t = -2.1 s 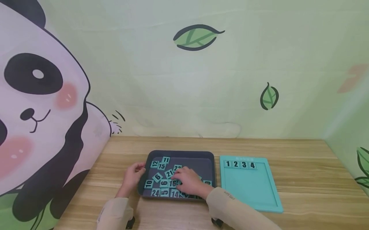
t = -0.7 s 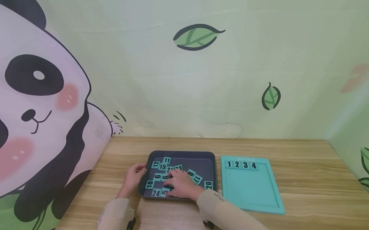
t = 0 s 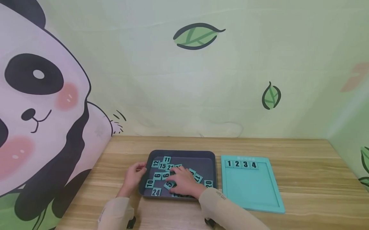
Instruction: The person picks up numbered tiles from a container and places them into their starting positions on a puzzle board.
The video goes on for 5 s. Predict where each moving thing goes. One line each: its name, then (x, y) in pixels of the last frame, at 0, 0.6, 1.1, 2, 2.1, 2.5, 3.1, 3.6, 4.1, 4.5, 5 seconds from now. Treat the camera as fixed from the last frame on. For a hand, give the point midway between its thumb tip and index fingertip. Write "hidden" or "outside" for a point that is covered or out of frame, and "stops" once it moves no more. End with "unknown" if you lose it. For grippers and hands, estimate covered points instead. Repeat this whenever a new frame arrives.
teal number 5 tile: (169, 185) (169, 184) (176, 179) (214, 170) (219, 170) (237, 167) (255, 163) (263, 164) stops
right hand: (166, 179) (169, 177) (176, 173) (211, 166) (215, 166) (231, 163) (249, 159) (255, 159) (255, 160) (254, 159) (236, 152)

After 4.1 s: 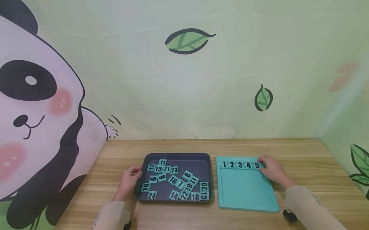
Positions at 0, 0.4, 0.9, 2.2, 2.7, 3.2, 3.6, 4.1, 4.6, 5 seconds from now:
teal number 6 tile: (162, 178) (162, 178) (162, 178) (162, 178) (162, 178) (162, 179) (163, 184) (162, 185) (162, 188) (166, 186)
right hand: (250, 161) (248, 160) (230, 153) (171, 172) (163, 176) (163, 176) (162, 177) (161, 179) (162, 182) (167, 180)

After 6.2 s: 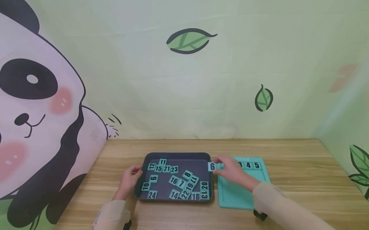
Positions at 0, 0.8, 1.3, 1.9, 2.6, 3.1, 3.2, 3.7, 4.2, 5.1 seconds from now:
teal number 6 tile: (212, 167) (226, 170) stops
right hand: (208, 163) (221, 165) (220, 166) (219, 167) (210, 164) (195, 168) (191, 170) (180, 177) (178, 178) (184, 174)

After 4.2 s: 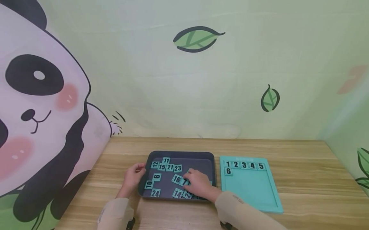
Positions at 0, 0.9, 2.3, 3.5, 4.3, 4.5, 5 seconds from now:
teal number 7 tile: (186, 182) (190, 178) (237, 169) stops
right hand: (181, 177) (188, 174) (230, 166) (226, 164) (198, 165) (193, 166) (188, 167)

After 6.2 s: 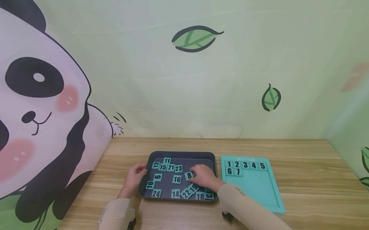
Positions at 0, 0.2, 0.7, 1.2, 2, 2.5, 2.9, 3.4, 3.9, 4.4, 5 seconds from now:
teal number 8 tile: (189, 176) (189, 175) (196, 175) (212, 175) (243, 171) (247, 172) stops
right hand: (186, 171) (186, 171) (192, 171) (208, 171) (235, 168) (239, 167) (239, 168) (236, 165) (220, 166) (205, 168) (188, 169)

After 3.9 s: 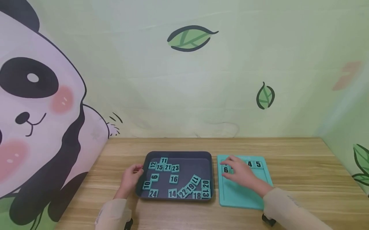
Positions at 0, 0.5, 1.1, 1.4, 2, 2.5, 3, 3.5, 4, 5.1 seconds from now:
teal number 9 tile: (155, 177) (155, 177) (155, 177) (155, 177) (155, 177) (155, 177) (162, 179) (161, 178) (161, 178) (164, 181)
right hand: (216, 165) (201, 167) (185, 169) (178, 171) (163, 176) (155, 179) (163, 180) (162, 177) (160, 177) (165, 175)

